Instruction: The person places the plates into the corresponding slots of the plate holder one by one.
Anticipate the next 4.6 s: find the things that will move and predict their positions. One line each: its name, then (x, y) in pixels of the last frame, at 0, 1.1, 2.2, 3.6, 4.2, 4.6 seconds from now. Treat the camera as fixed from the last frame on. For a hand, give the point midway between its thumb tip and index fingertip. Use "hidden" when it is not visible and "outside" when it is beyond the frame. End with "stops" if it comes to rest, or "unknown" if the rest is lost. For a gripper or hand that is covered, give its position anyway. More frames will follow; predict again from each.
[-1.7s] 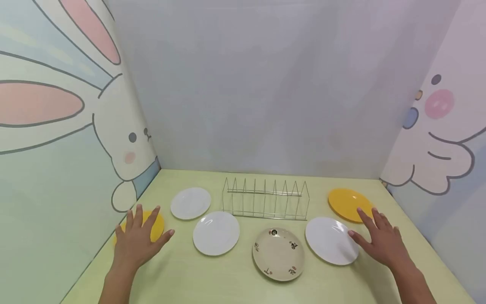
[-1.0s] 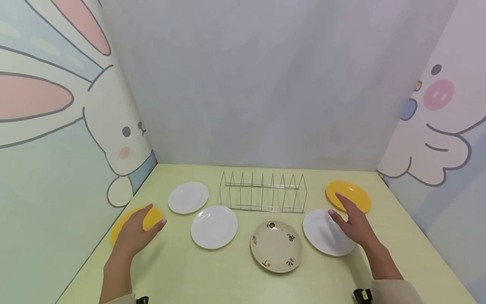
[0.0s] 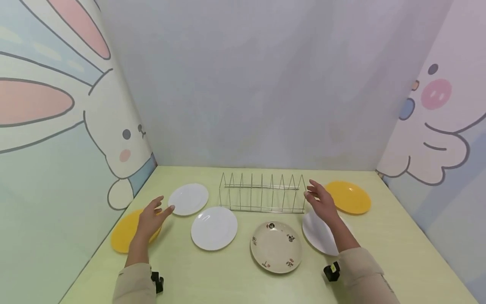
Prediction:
small white plate: (188, 199) (188, 199) (189, 197) (191, 180) (197, 171) (207, 171)
left hand: (164, 204) (168, 204) (169, 207) (173, 190) (182, 182) (195, 180)

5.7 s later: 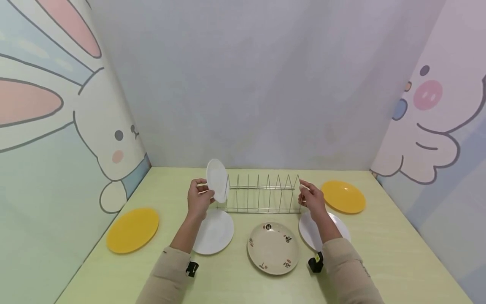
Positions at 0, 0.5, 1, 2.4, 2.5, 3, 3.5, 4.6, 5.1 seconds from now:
left hand: (209, 188) (214, 191) (217, 195) (185, 206) (181, 206) (161, 210) (146, 216) (111, 227) (100, 233)

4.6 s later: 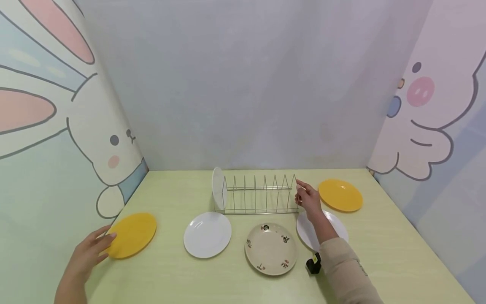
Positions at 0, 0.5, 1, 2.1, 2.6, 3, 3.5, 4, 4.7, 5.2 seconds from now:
yellow plate: (131, 235) (131, 235) (130, 234) (130, 231) (131, 224) (136, 221) (144, 213) (161, 203) (173, 196) (176, 185)
left hand: (108, 233) (97, 240) (103, 249) (107, 242) (107, 235) (115, 234) (124, 225) (141, 213) (156, 207) (160, 197)

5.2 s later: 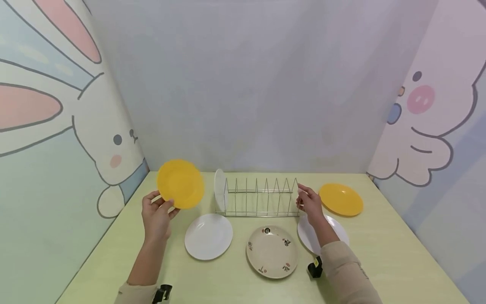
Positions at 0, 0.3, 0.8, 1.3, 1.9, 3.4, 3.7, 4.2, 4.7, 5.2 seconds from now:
yellow plate: (181, 184) (188, 178) (204, 172) (216, 177) (225, 184) (230, 190) stops
left hand: (164, 196) (171, 190) (192, 185) (207, 190) (217, 195) (225, 202) (226, 205) (222, 212) (214, 215) (202, 219)

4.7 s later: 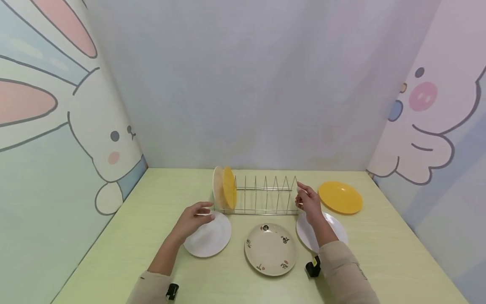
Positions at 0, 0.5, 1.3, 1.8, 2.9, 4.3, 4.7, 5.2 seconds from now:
medium white plate: (207, 234) (207, 234) (207, 234) (208, 235) (203, 222) (220, 186) (225, 180) (227, 175)
left hand: (212, 213) (200, 217) (192, 224) (190, 230) (184, 216) (201, 192) (209, 187) (215, 184)

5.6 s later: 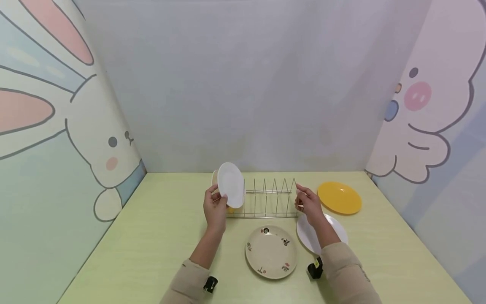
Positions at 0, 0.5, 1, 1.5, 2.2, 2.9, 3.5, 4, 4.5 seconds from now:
beige floral plate: (271, 253) (271, 253) (271, 253) (271, 253) (271, 253) (271, 253) (271, 252) (265, 253) (259, 242)
left hand: (221, 192) (229, 197) (232, 197) (233, 199) (237, 212) (251, 235) (252, 245) (249, 241) (242, 228)

